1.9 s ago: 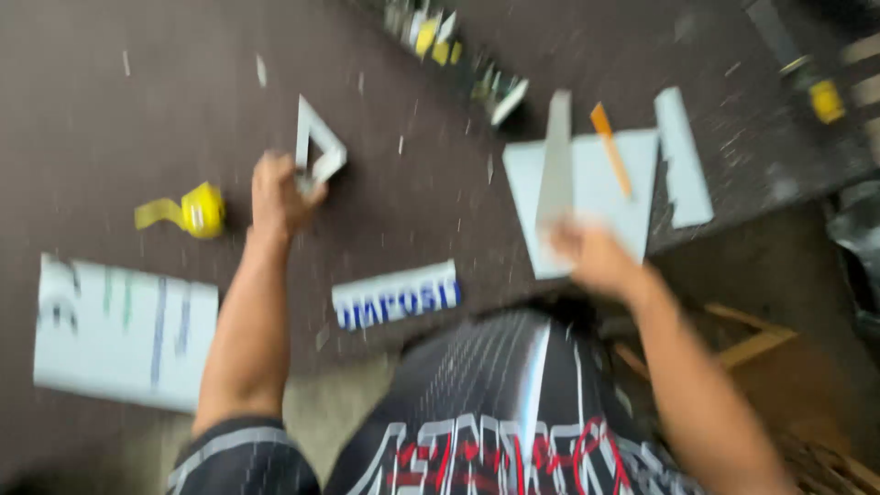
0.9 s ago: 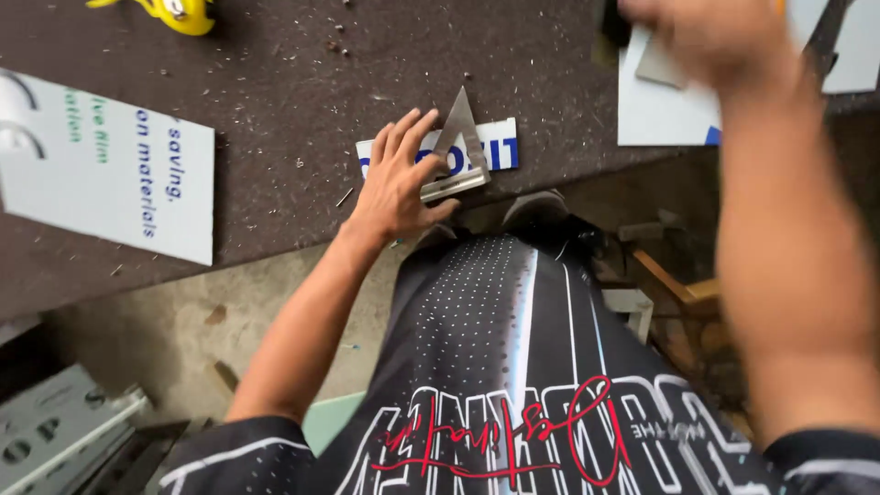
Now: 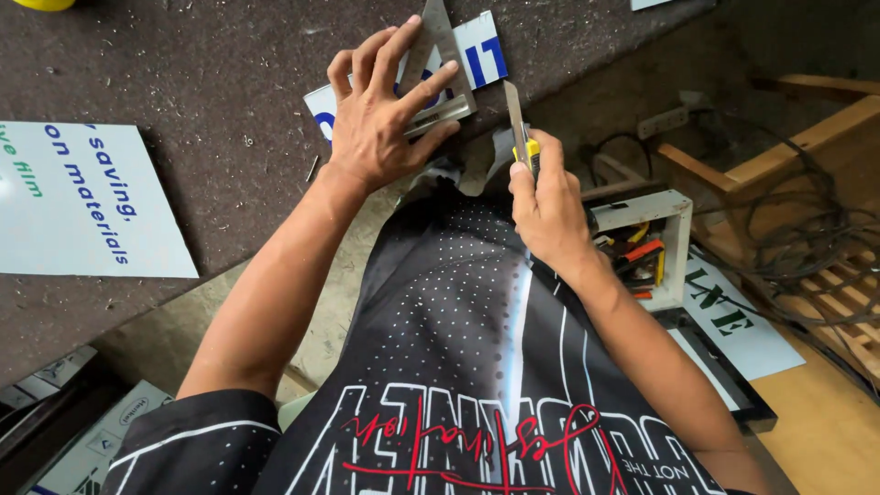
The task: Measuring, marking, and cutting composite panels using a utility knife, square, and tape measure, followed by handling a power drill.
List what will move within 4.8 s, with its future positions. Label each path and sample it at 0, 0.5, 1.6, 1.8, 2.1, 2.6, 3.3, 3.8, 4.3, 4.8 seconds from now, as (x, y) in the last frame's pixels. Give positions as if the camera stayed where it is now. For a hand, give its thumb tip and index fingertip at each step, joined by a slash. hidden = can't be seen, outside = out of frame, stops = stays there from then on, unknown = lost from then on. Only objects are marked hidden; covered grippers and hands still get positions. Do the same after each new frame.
metal triangle square: (437, 71) (442, 77) (356, 79) (351, 76) (353, 77) (335, 74) (316, 67) (319, 74) (314, 84) (261, 87)
panel strip with blue lettering: (406, 77) (410, 78) (395, 81) (394, 79) (396, 77) (390, 74) (388, 73) (389, 78) (381, 77) (363, 72)
yellow and black utility knife: (524, 144) (518, 136) (335, 107) (325, 105) (336, 105) (369, 154) (291, 106) (299, 115) (286, 132) (279, 190)
left hand: (447, 131)/(452, 73) (453, 127)/(457, 70) (439, 129)/(442, 72) (440, 128)/(443, 73) (441, 127)/(441, 74) (433, 124)/(436, 67) (429, 123)/(431, 67) (430, 126)/(435, 70) (421, 132)/(429, 80) (403, 123)/(408, 69)
right hand: (520, 164)/(526, 139) (510, 130)/(523, 106) (467, 98)/(480, 78) (466, 97)/(477, 75) (469, 93)/(485, 77) (474, 155)/(492, 146) (456, 94)/(471, 77) (460, 96)/(473, 75) (454, 106)/(472, 86) (445, 161)/(460, 146)

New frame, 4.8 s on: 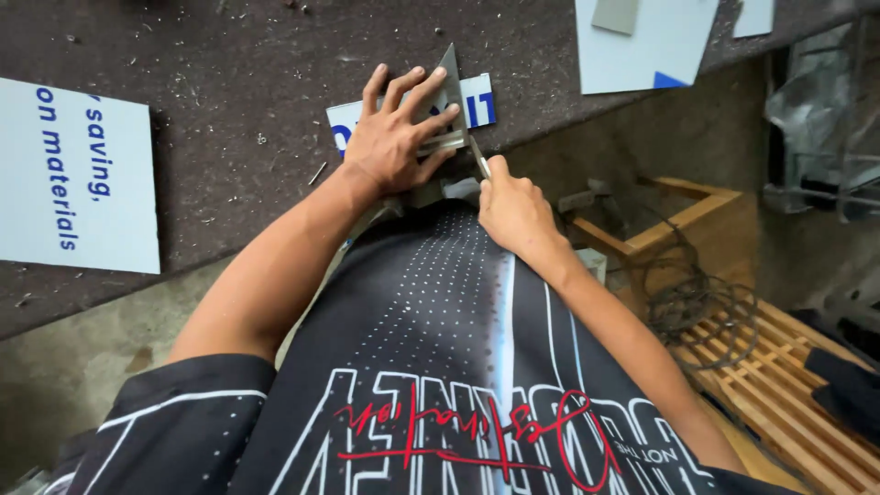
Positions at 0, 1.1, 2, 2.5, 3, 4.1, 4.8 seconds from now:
metal triangle square: (443, 104) outside stops
panel strip with blue lettering: (411, 115) (422, 123) (539, 27) (537, 53) (670, 60) (620, 110) (622, 102)
yellow and black utility knife: (485, 170) outside stops
left hand: (448, 155)/(455, 112) (419, 141)/(416, 126) (614, 15)/(566, 17) (544, 61)/(525, 33) (687, 50)/outside (603, 109)/(544, 117) (610, 98)/(552, 97)
right hand: (482, 186)/(492, 174) (483, 115)/(482, 102) outside outside (695, 74)/(675, 62) (669, 112)/(661, 89) (662, 111)/(667, 92)

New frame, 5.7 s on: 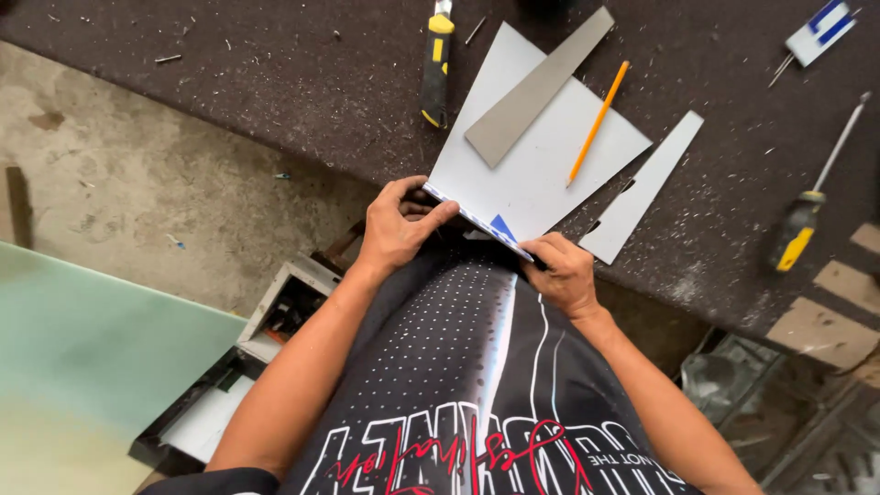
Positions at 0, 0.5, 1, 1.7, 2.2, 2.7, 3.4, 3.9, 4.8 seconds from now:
panel strip with blue lettering: (478, 223) (481, 224) (474, 214) (477, 212) (477, 212) (481, 201) (481, 198) (475, 198) (492, 199)
white notched tapered panel strip: (642, 188) (642, 188) (642, 188) (642, 188) (639, 186) (609, 176) (602, 172) (591, 172) (616, 172)
left hand: (453, 207)/(425, 180) (456, 204)/(431, 180) (446, 201)/(425, 175) (450, 196)/(430, 169) (452, 194)/(430, 172) (452, 184)/(435, 159) (452, 180)/(440, 161) (444, 175)/(441, 171) (452, 176)/(450, 183)
right hand: (520, 256)/(522, 244) (521, 254)/(528, 248) (530, 246)/(541, 239) (541, 253)/(521, 244) (602, 222)/(631, 221) (569, 200)/(593, 187) (550, 198)/(537, 215) (551, 189)/(541, 201) (561, 197)/(581, 192)

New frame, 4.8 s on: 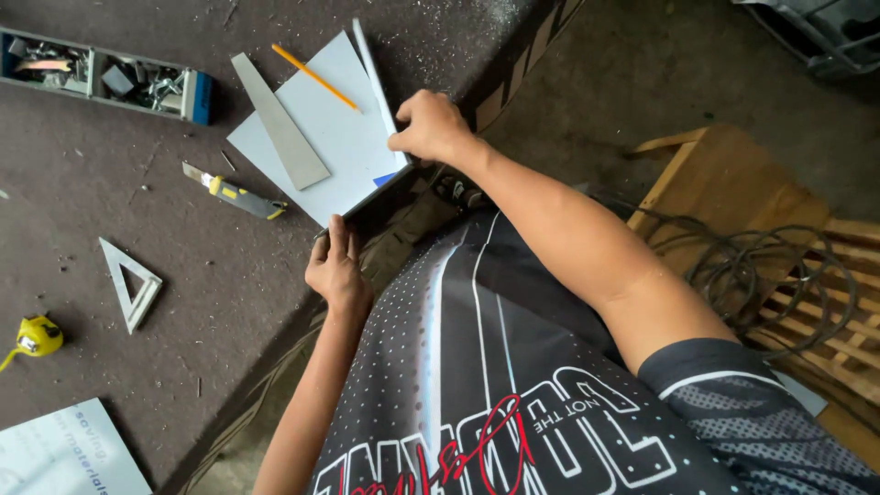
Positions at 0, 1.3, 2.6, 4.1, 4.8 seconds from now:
panel strip with blue lettering: (371, 199) (356, 206) (360, 213) (389, 209) (389, 206)
white notched tapered panel strip: (377, 89) (385, 112) (393, 108) (413, 95) (413, 97)
left hand: (332, 222)/(342, 227) (326, 221)/(319, 217) (345, 225)/(340, 225) (361, 219)/(349, 231) (361, 214)/(344, 222)
right hand: (393, 142)/(402, 124) (394, 151)/(393, 112) (397, 170)/(420, 109) (433, 159)/(431, 108) (430, 158)/(429, 100)

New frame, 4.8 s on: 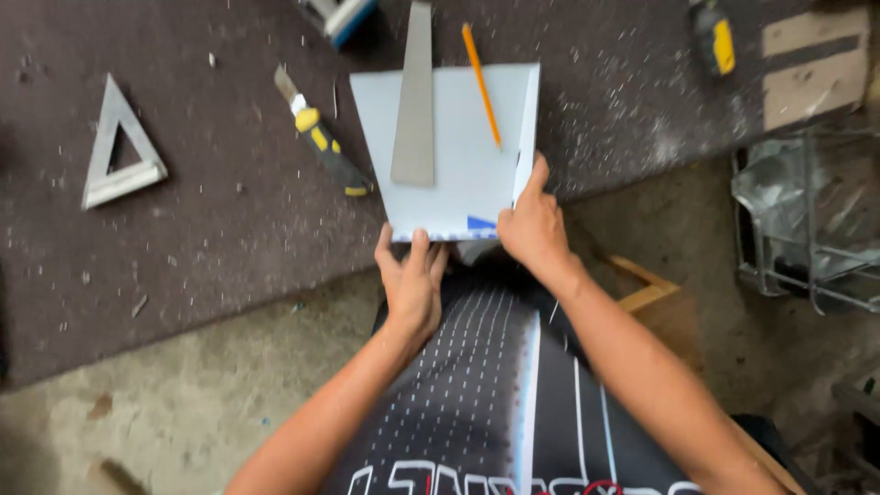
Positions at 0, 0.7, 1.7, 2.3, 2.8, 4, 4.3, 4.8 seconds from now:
panel strip with blue lettering: (447, 235) (456, 208) (464, 196) (464, 197) (463, 190) (471, 189) stops
white notched tapered panel strip: (527, 140) (535, 109) (538, 103) (545, 94) (539, 95) (540, 87) stops
gray tapered panel strip: (415, 96) (415, 96) (415, 96) (415, 96) (415, 96) (421, 68) (392, 99) (385, 119)
left hand: (419, 236)/(392, 224) (427, 205)/(402, 205) (431, 197)/(407, 194) (433, 198)/(411, 196) (435, 191)/(409, 190) (437, 121)/(394, 47) (404, 139)/(388, 128) (404, 166)/(371, 122)
right hand: (511, 208)/(541, 151) (519, 180)/(548, 122) (532, 169)/(551, 109) (532, 170)/(558, 110) (529, 165)/(555, 99) (530, 165)/(554, 114) stops

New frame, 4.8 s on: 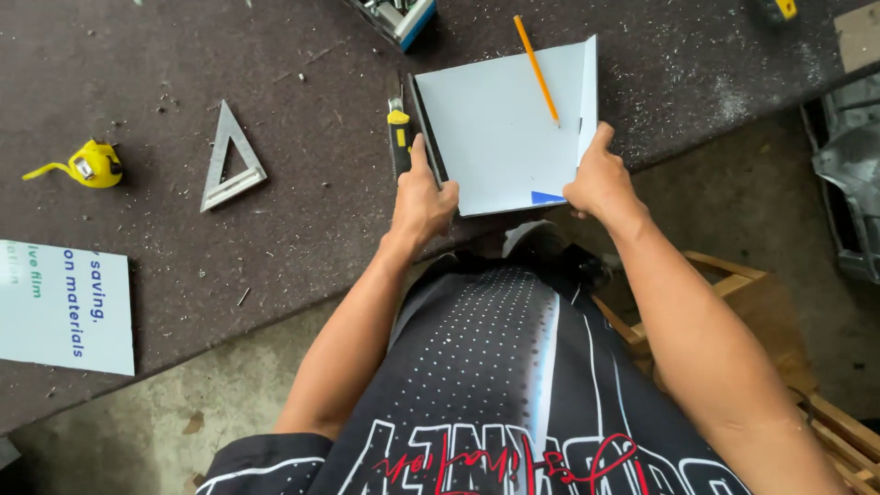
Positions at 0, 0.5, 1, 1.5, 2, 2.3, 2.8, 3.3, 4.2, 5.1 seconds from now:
white notched tapered panel strip: (587, 110) (589, 105) (588, 108) (587, 104) (582, 116) (576, 121) (587, 111) (591, 122) (589, 123) (586, 129)
left hand: (445, 184)/(414, 140) (459, 169)/(421, 118) (459, 179)/(424, 124) (460, 177)/(421, 126) (451, 181)/(418, 133) (450, 190)/(419, 142) (461, 188)/(418, 138) (464, 186)/(426, 133) stops
right hand: (575, 183)/(598, 133) (578, 186)/(600, 136) (572, 186)/(598, 131) (570, 184)/(603, 125) (569, 186)/(600, 127) (564, 186)/(594, 131) (570, 189)/(592, 127) (574, 195)/(600, 149) (567, 193)/(596, 154) (571, 192)/(592, 160)

